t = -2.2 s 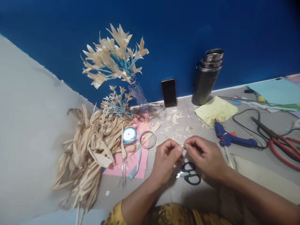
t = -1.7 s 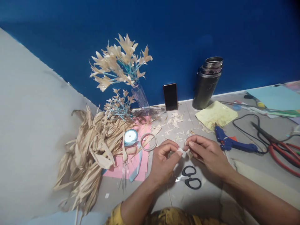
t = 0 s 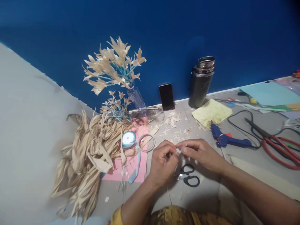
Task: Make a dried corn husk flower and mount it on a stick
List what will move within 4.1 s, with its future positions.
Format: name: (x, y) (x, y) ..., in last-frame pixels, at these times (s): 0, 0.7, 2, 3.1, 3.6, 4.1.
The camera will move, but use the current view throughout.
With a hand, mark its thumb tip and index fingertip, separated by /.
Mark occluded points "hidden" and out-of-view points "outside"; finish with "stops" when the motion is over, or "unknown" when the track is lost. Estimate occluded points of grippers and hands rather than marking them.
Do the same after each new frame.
small corn husk flower: (179, 151) (182, 150) (186, 146) (195, 131) (194, 131) (186, 147)
left hand: (178, 153)/(177, 161) (176, 158)/(173, 165) (152, 159)/(155, 165) (184, 151)/(187, 154) (185, 150)/(190, 152) (173, 151)/(181, 150)
right hand: (179, 149)/(175, 152) (185, 137)/(183, 145) (186, 139)/(185, 148) (196, 125)/(193, 132) (195, 125)/(192, 132) (192, 140)/(194, 150)

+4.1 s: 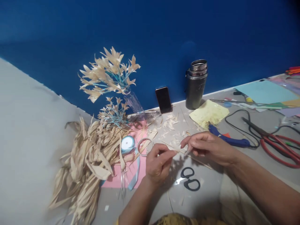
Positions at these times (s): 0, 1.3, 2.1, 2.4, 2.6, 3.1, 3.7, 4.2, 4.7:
small corn husk flower: (183, 151) (180, 148) (176, 147) (175, 146) (175, 146) (174, 146) (172, 145) (172, 145) (175, 149)
left hand: (170, 155)/(178, 154) (177, 152)/(175, 154) (176, 151)/(172, 155) (176, 150)/(174, 154) (176, 149)/(174, 155) (176, 150)/(174, 155) (176, 149)/(173, 155) (173, 149)/(171, 152) (174, 154)/(176, 148)
right hand: (188, 143)/(192, 154) (186, 137)/(184, 146) (184, 140)/(182, 147) (183, 142)/(182, 150) (182, 143)/(181, 152) (181, 147)/(178, 153) (180, 149)/(176, 155) (179, 148)/(175, 154) (179, 146)/(174, 149)

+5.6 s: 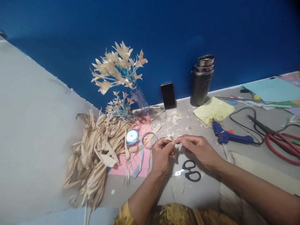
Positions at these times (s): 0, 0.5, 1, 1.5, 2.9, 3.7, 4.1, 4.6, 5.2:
small corn husk flower: (174, 140) (172, 142) (172, 145) (170, 146) (179, 145) (182, 148) (181, 146) (181, 149) (180, 140)
left hand: (175, 141)/(171, 146) (177, 143)/(170, 148) (180, 150)/(169, 149) (183, 155)/(170, 149) (179, 147)/(183, 144) (182, 149)/(181, 148) (181, 148)/(178, 149) (180, 148)/(182, 147) (178, 145)/(180, 144)
right hand: (181, 140)/(175, 145) (180, 142)/(174, 147) (180, 147)/(177, 158) (177, 159)/(176, 165) (176, 147)/(185, 161) (181, 152)/(183, 155) (181, 150)/(184, 152) (183, 147)/(184, 148) (179, 144)/(185, 148)

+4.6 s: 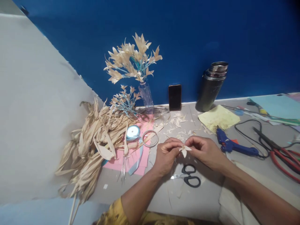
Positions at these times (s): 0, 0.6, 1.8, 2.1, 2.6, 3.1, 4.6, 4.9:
small corn husk flower: (185, 150) (185, 141) (183, 143) (184, 144) (184, 142) (184, 146) (182, 158) (182, 160)
left hand: (183, 149)/(185, 148) (182, 146)/(183, 145) (185, 148)/(181, 148) (186, 148)/(179, 147) (185, 147)/(180, 145) (186, 150)/(182, 142) (185, 151)/(180, 156) (185, 154)/(180, 158)
right hand: (186, 148)/(187, 150) (184, 144)/(188, 150) (186, 146)/(186, 147) (188, 146)/(190, 150) (187, 143)/(189, 147) (189, 147)/(190, 153) (186, 153)/(187, 158) (187, 151)/(187, 155)

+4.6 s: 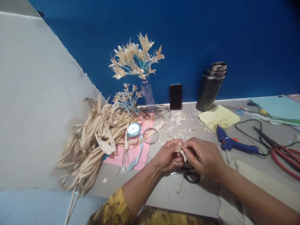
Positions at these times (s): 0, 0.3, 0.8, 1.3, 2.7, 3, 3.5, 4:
small corn husk flower: (181, 152) (181, 154) (174, 144) (176, 148) (161, 154) (166, 152) stops
left hand: (185, 145)/(179, 151) (184, 148)/(180, 153) (178, 143)/(175, 148) (179, 144)/(177, 148) (159, 143)/(157, 155) (164, 142)/(162, 155) stops
right hand: (185, 147)/(186, 153) (187, 145)/(186, 150) (184, 149)/(183, 153) (186, 147)/(184, 151) (186, 123)/(187, 126) (180, 125)/(182, 127) (187, 119)/(186, 121) (185, 118)/(184, 121)

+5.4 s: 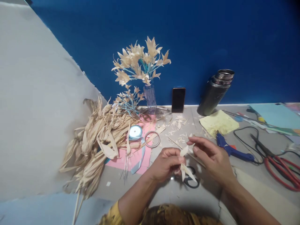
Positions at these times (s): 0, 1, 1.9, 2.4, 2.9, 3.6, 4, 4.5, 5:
small corn husk flower: (187, 171) (189, 173) (189, 172) (189, 173) (185, 157) (192, 163) (191, 166) (189, 157) (190, 157)
left hand: (186, 159)/(180, 165) (184, 161)/(182, 166) (185, 162)/(182, 169) (184, 163)/(182, 170) (182, 151)/(183, 157) (190, 161)/(188, 159) (191, 161)/(186, 158) (184, 153)/(179, 156) (186, 152)/(183, 150)
right hand: (193, 147)/(188, 142) (190, 163)/(188, 167) (191, 162)/(187, 167) (191, 165)/(185, 170) (191, 161)/(188, 153) (196, 155)/(195, 162) (194, 156)/(194, 162) (193, 156)/(192, 159) (198, 154)/(193, 156)

